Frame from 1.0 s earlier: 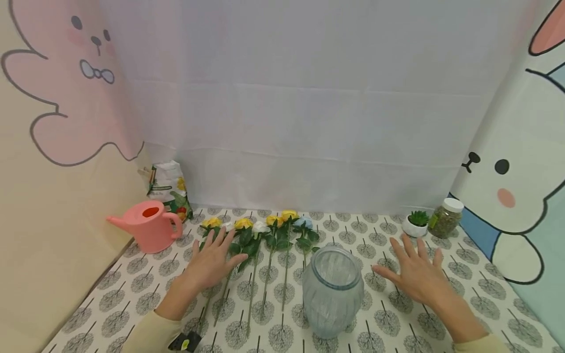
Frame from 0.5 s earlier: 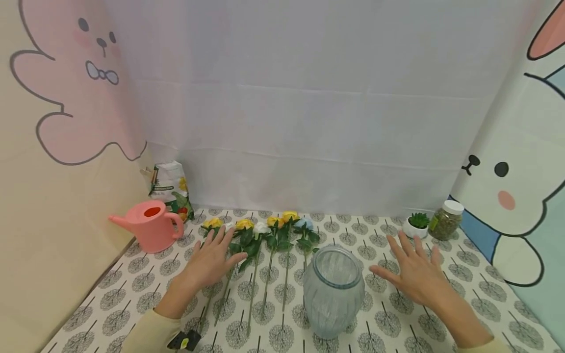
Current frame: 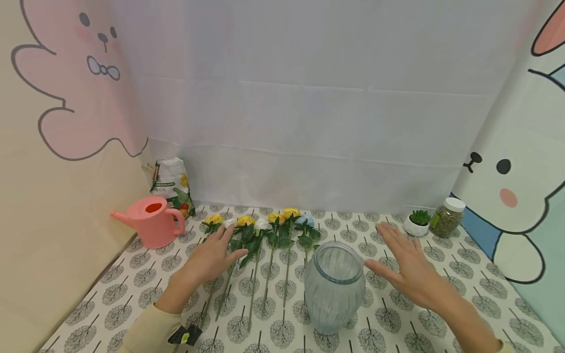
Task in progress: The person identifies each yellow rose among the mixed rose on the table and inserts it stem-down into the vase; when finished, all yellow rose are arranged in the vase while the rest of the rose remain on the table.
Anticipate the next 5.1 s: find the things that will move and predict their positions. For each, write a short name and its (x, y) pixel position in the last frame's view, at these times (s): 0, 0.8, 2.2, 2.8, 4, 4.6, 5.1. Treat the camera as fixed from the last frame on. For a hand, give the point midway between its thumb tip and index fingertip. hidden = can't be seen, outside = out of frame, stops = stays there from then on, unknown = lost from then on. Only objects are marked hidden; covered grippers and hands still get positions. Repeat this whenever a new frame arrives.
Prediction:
yellow rose: (211, 227) (211, 227) (206, 244) (201, 241) (200, 210) (210, 206) (234, 204)
left hand: (238, 236) (228, 227) (203, 248) (198, 240) (200, 210) (209, 209) (229, 201)
right hand: (371, 240) (349, 256) (342, 264) stops

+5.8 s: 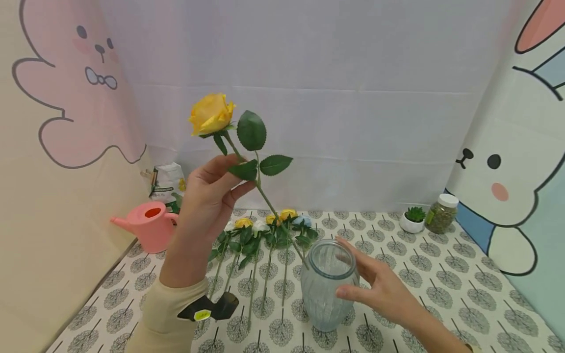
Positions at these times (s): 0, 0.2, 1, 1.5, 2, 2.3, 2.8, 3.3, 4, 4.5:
yellow rose: (251, 175) (262, 165) (312, 206) (319, 222) (323, 236) (324, 237) (326, 244) stops
left hand: (239, 166) (251, 160) (308, 198) (317, 205) (323, 223) (325, 227) (327, 233) (320, 232) (246, 206) (235, 221)

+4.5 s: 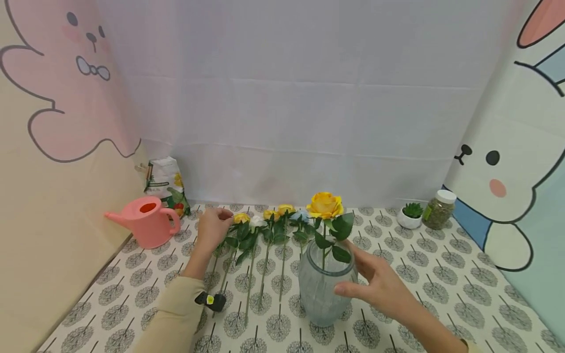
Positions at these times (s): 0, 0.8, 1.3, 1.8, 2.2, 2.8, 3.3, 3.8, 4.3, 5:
yellow rose: (236, 241) (237, 241) (235, 240) (226, 230) (232, 221) (237, 217) (241, 213) (210, 193) (264, 209) (304, 222)
left hand: (232, 217) (234, 233) (234, 230) (230, 216) (233, 206) (227, 199) (222, 194) (192, 182) (244, 198) (291, 211)

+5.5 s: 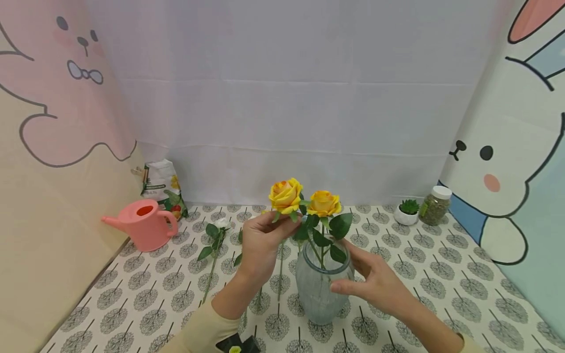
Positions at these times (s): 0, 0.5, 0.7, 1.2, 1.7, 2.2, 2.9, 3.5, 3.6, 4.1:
yellow rose: (303, 227) (308, 231) (312, 235) (311, 236) stops
yellow rose: (282, 250) (282, 250) (282, 250) (282, 250) (282, 250) (282, 250) (282, 250) (282, 250) (282, 250) (283, 234)
left hand: (296, 215) (301, 216) (307, 222) (308, 226) (310, 228) (304, 232) (273, 209) (281, 219) (280, 222) (281, 223)

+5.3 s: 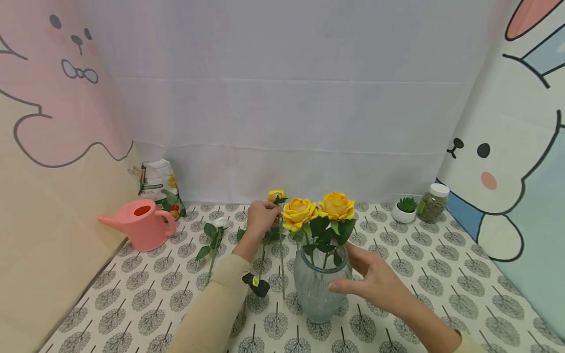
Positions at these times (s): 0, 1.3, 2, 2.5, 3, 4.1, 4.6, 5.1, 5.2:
yellow rose: (280, 226) (247, 206) (201, 195) (235, 209) (275, 218) (305, 227) (309, 233) (311, 238) (311, 240)
left hand: (280, 208) (236, 186) (183, 181) (225, 197) (265, 204) (300, 211) (305, 219) (309, 229) (309, 231)

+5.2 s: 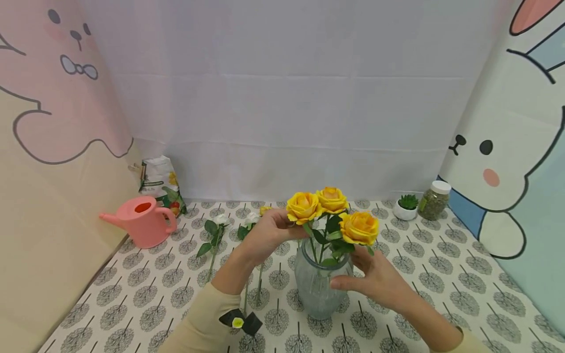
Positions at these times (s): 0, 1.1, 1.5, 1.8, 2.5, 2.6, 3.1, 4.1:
yellow rose: (265, 211) (265, 211) (265, 211) (265, 211) (269, 230) (269, 226) (271, 213) (267, 202)
left hand: (310, 229) (270, 202) (265, 213) (265, 228) (264, 232) (265, 228) (270, 213) (266, 194)

